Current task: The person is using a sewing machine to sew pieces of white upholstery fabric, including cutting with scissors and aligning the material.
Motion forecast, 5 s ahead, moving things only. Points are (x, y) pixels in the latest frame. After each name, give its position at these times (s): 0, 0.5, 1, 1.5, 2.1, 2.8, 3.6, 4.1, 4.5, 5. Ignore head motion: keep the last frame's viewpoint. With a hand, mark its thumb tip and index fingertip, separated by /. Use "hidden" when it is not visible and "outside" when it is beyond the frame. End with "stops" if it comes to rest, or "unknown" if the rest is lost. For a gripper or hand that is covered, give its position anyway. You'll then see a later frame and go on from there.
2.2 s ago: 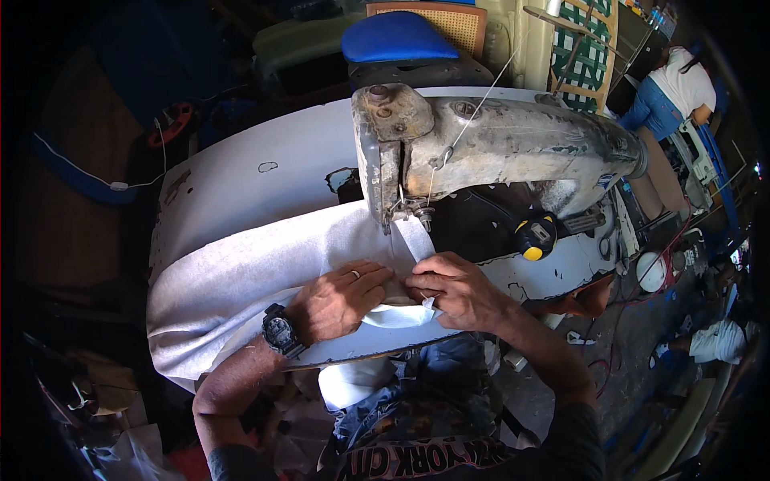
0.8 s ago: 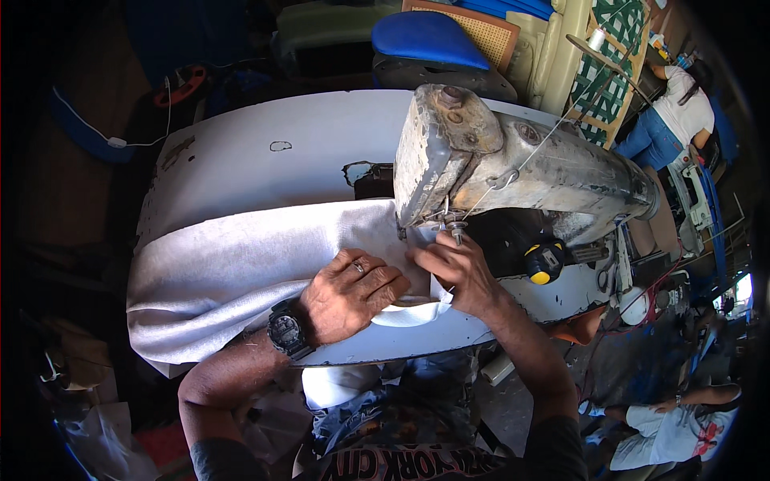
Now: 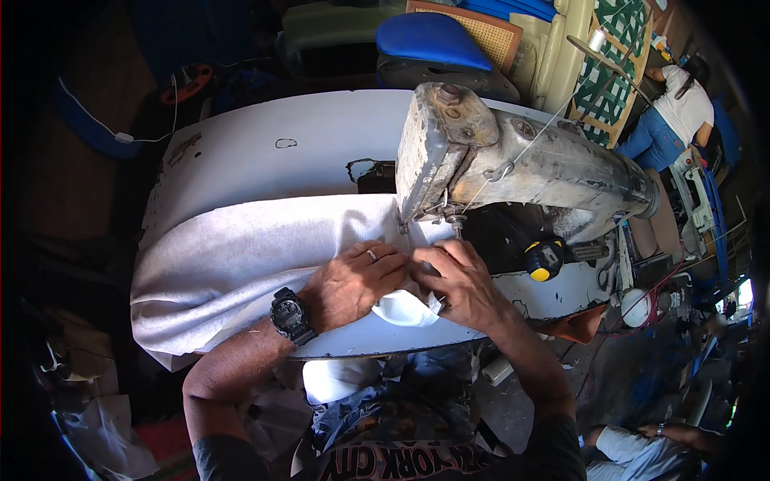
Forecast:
long white upholstery fabric: (265, 259) (267, 257) (266, 254) (260, 252) (267, 250) (265, 250) (261, 249) (259, 242) (263, 255) (269, 239)
left hand: (386, 292)/(403, 272) (381, 291)/(400, 268) (376, 285)/(398, 259) (376, 269)/(392, 242) (373, 295)/(399, 275) (376, 288)/(399, 272) (373, 266)/(394, 247) (372, 291)/(398, 278) (395, 284)/(400, 258) (383, 283)/(400, 274)
right hand: (424, 294)/(417, 274) (428, 297)/(416, 275) (426, 288)/(412, 264) (424, 274)/(412, 251) (434, 294)/(422, 283) (438, 296)/(429, 281) (437, 270)/(426, 261) (438, 282)/(426, 275) (397, 284)/(413, 279) (419, 283)/(422, 279)

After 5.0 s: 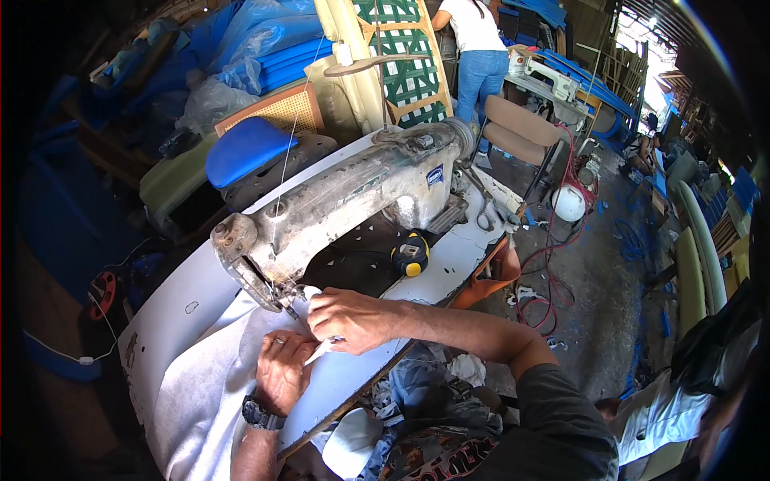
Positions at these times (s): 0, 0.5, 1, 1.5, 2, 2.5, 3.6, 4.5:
left hand: (308, 361)/(312, 347) (312, 369)/(316, 350) (315, 372)/(315, 348) (317, 372)/(319, 347) (315, 369)/(313, 342) (302, 356)/(297, 331) (309, 359)/(305, 333) (303, 353)/(303, 329)
right hand: (329, 344)/(327, 340) (343, 343)/(336, 340) (349, 345)/(338, 342) (350, 343)/(339, 342) (342, 336)/(332, 334) (334, 321)/(324, 320) stops

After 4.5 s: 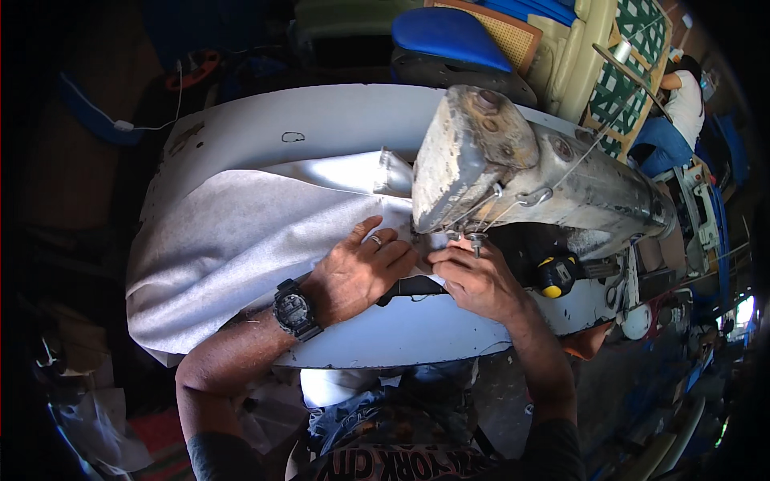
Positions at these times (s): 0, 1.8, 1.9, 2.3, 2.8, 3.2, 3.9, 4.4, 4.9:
long white upholstery fabric: (262, 238) (249, 241) (242, 244) (236, 239) hidden hidden (206, 255) (220, 239) (220, 246)
sewing machine handwheel: (665, 214) (665, 214) (665, 214) (665, 214) (625, 170) (627, 171) (634, 172) (653, 211) (655, 205)
left hand: (388, 277)/(410, 255) (376, 246)/(397, 219) (376, 244)/(398, 216) (372, 236)/(383, 206) (348, 169)/(346, 161) (388, 166)/(394, 150) (341, 210)/(343, 198) (365, 237)/(380, 221) (371, 254)/(378, 237)
right hand: (445, 274)/(438, 271) (420, 285)/(426, 262) (422, 287)/(427, 264) (468, 298)/(474, 278) (620, 127)/(618, 133) (631, 146)/(627, 152) (654, 177)/(643, 167) (665, 206)/(656, 190) (649, 176)/(637, 181)

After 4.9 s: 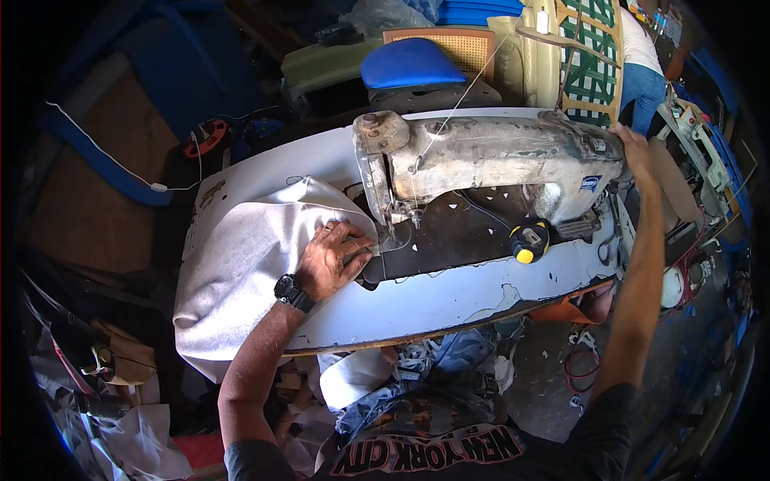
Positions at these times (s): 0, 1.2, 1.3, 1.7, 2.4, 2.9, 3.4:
long white upholstery fabric: (247, 265) (254, 289) (253, 287) (255, 297) (236, 313) (246, 315) (220, 339)
large metal scissors: (610, 240) (610, 240) (610, 240) (630, 271) (388, 357) (591, 277) hidden
left hand: (364, 258)/(367, 244) (336, 333)/(330, 327) (337, 333)/(331, 327) (336, 334)/(337, 325) (336, 331)/(334, 321) (325, 334)/(319, 305) (306, 312)/(306, 299)
right hand: (610, 129)/(606, 140) (617, 214)/(626, 217) (610, 240)/(621, 236) (625, 279)/(627, 281) (403, 416)/(411, 407) (542, 311)/(550, 306) (554, 278)/(565, 253)

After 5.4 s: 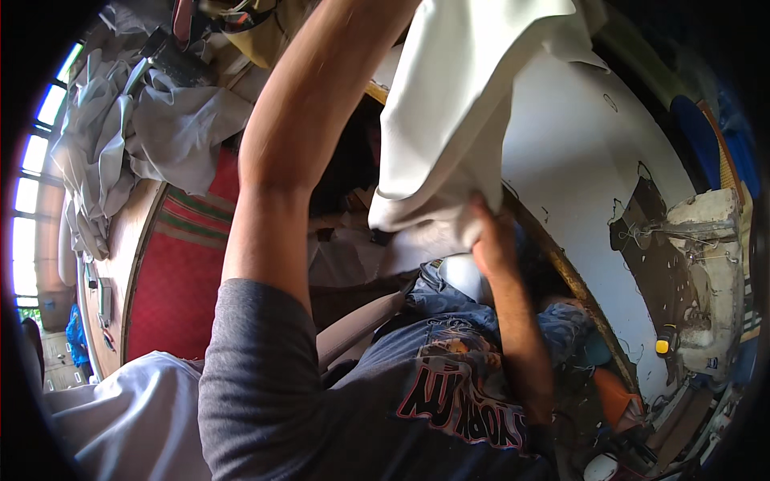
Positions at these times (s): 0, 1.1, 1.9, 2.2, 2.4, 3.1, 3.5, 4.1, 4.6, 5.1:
long white upholstery fabric: (451, 114) (584, 123) (649, 224) (466, 59) (563, 116) (571, 173) (575, 176) (634, 40) (531, 134) (538, 113)
right hand: (467, 201)/(456, 191) (556, 359)/(565, 298) (719, 226)/(725, 185) (433, 310)/(426, 272) (558, 338)/(575, 299) (565, 322)/(568, 320) (609, 388)/(607, 404) unknown

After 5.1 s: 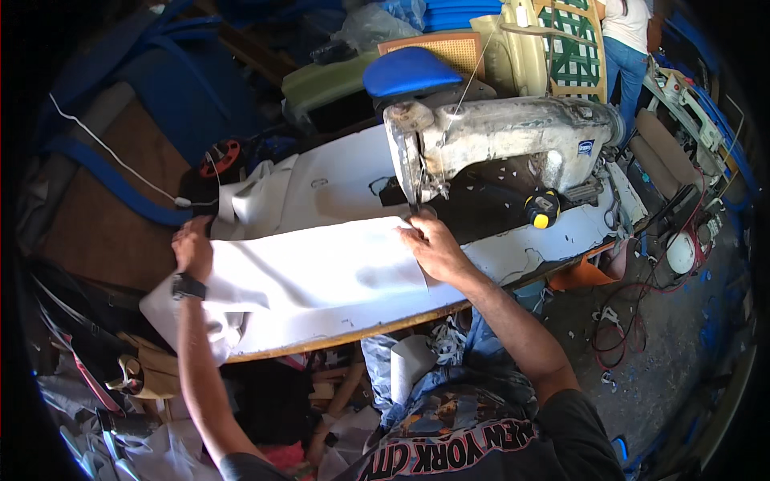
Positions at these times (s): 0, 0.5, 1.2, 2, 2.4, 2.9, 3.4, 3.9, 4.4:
long white upholstery fabric: (289, 274) (280, 273) (292, 283) stops
left hand: (208, 234)/(211, 223) (378, 219)/(373, 222) (395, 256)/(394, 254) (406, 251)/(398, 248) (408, 252)/(397, 249) (411, 254)/(401, 250) (413, 259)/(407, 252) (399, 231)/(392, 227) (396, 238)/(391, 228)
right hand: (397, 233)/(413, 241) (401, 261)/(406, 247) (423, 342)/(418, 329) (423, 343)/(420, 330) (424, 343)/(421, 332) (423, 348)/(418, 338) (424, 351)/(420, 339) (449, 324)/(447, 310) (434, 321)/(426, 310)

